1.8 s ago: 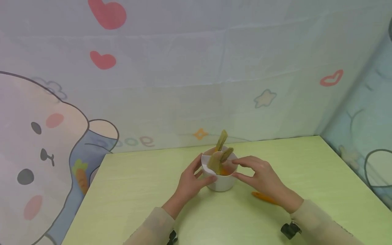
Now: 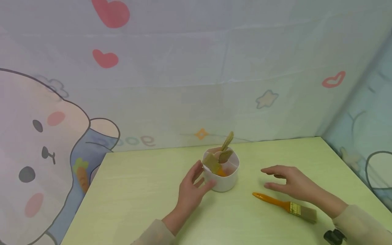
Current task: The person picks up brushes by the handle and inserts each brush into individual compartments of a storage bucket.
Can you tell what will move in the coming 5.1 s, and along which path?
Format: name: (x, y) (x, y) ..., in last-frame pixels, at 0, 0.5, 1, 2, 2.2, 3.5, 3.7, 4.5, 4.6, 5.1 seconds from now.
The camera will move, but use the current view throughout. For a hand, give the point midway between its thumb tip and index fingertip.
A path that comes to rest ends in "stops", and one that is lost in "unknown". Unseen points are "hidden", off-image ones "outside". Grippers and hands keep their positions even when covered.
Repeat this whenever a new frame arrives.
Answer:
orange-handled paintbrush: (285, 206) (285, 206) (285, 205) (272, 198) (269, 197) (273, 194) (271, 192) (264, 190) stops
right hand: (258, 175) (264, 190) (271, 204) (261, 198) (261, 201) (268, 192) (266, 190) (260, 189) stops

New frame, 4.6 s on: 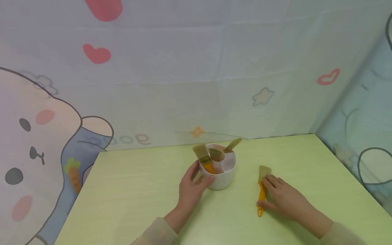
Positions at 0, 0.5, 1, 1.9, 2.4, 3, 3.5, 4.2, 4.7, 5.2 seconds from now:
orange-handled paintbrush: (263, 189) (264, 190) (266, 190) (268, 190) (268, 190) (267, 189) (268, 189) (266, 189) (259, 180) (247, 169)
right hand: (255, 187) (255, 187) (260, 188) (264, 185) (263, 185) (260, 184) (262, 184) (261, 184) (255, 178) (245, 167)

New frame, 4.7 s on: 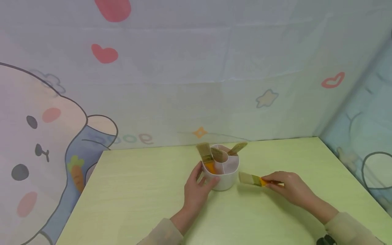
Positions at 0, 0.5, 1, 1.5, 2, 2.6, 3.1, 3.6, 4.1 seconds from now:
orange-handled paintbrush: (262, 182) (251, 171) (237, 155) (229, 150) (229, 150) (228, 155) (227, 159) (224, 164) (226, 167)
right hand: (259, 180) (248, 168) (235, 155) (228, 151) (228, 149) (227, 156) (225, 161) (223, 164) (230, 166)

